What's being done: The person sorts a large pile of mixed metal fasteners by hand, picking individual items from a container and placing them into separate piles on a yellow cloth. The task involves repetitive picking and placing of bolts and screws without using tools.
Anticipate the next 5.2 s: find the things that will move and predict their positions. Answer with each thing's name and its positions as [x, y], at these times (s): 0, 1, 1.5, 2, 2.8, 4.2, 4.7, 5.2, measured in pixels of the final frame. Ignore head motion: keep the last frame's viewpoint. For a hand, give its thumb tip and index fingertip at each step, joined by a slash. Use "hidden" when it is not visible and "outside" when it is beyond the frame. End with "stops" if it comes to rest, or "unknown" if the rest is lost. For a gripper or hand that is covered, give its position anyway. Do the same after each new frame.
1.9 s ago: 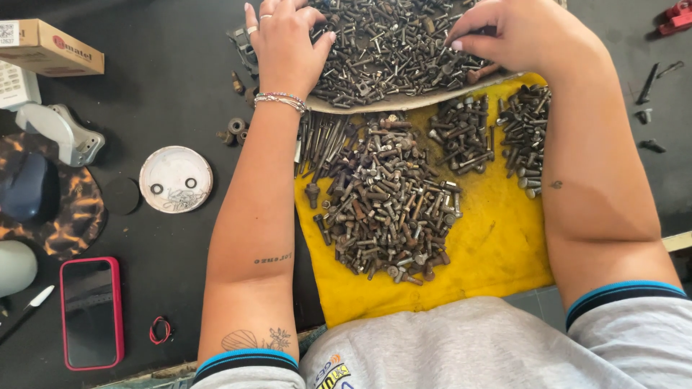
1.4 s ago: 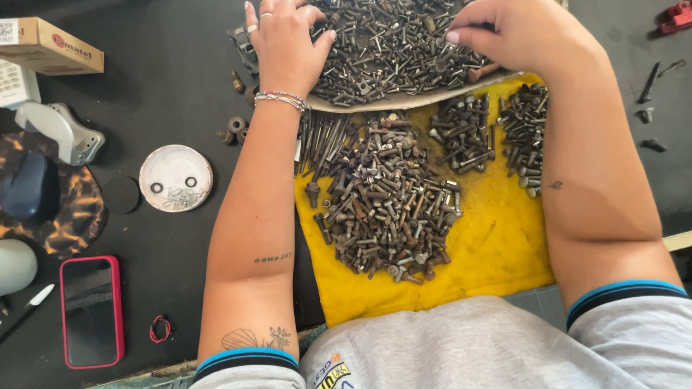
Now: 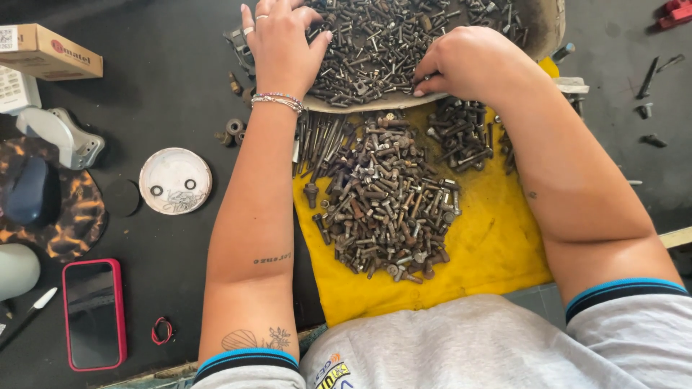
left hand: [330, 32]/[319, 23] [330, 32]/[318, 24] [330, 33]/[320, 24] [330, 32]/[319, 23] [330, 33]/[318, 26] [330, 33]/[318, 25] [324, 30]/[320, 23] [288, 3]/outside

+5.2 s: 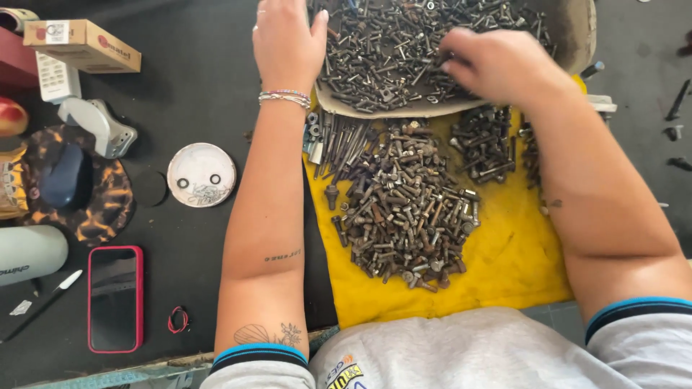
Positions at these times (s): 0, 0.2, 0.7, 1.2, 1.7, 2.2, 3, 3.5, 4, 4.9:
left hand: [323, 11]/outside [311, 10]/outside [304, 7]/outside [307, 11]/outside [310, 12]/outside [309, 12]/outside [311, 15]/[312, 3] [311, 16]/[313, 6] [312, 15]/[314, 7] [312, 19]/[314, 11]
right hand: [448, 67]/[446, 54] [474, 27]/[473, 20] [493, 19]/[494, 12] [457, 45]/[454, 42] [448, 50]/[445, 45] outside [519, 9]/[521, 4] [506, 11]/[508, 8] outside [509, 16]/[518, 3]

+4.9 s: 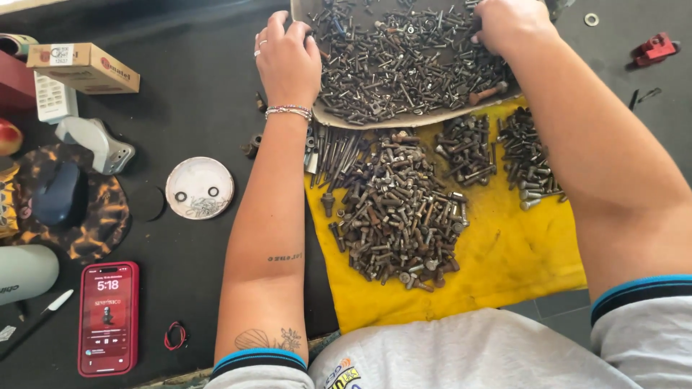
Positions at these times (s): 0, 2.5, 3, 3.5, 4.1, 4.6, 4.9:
right hand: [480, 37]/[487, 27] [459, 47]/[463, 35] [442, 206]/[438, 191] [477, 144]/[472, 130] [457, 70]/[455, 52] [483, 51]/[477, 40] [487, 56]/[483, 46]

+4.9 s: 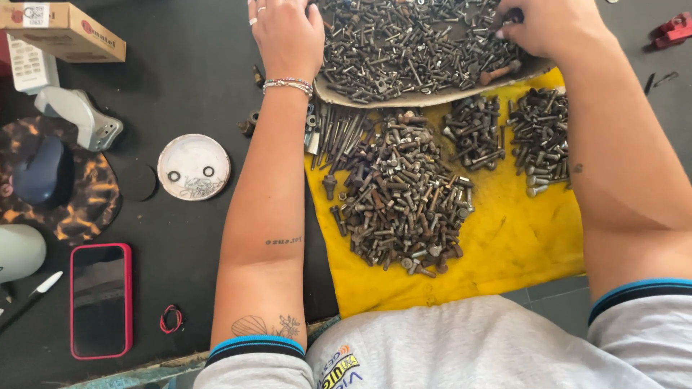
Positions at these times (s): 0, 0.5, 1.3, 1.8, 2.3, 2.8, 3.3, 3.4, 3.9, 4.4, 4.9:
dark steel bolt: hidden hidden hidden [467, 49] [471, 94] hidden hidden hidden hidden hidden hidden
left hand: [308, 6]/[309, 5] [307, 8]/outside [309, 6]/[311, 1] [307, 7]/[311, 5] [307, 5]/[304, 18] unknown
right hand: [504, 32]/[499, 21] [491, 32]/[490, 17] [498, 35]/[499, 24] [464, 58]/[462, 45] [459, 119]/[453, 98] [461, 130]/[451, 113] [555, 3]/outside [536, 9]/outside outside outside outside

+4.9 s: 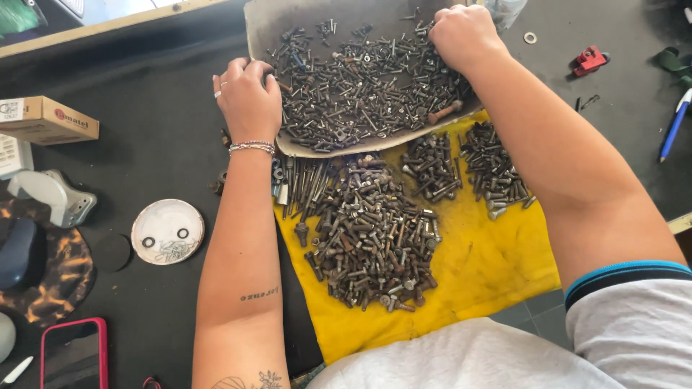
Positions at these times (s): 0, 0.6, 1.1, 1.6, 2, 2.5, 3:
slim gray metal bolt: hidden [472, 85] [458, 149] [468, 158] hidden hidden hidden
right hand: [455, 43]/[444, 46] [467, 95]/[468, 107] [463, 155]/[463, 163] [478, 168]/[483, 160] [507, 120]/[509, 110] [507, 108]/[508, 98] [506, 113]/[504, 111]

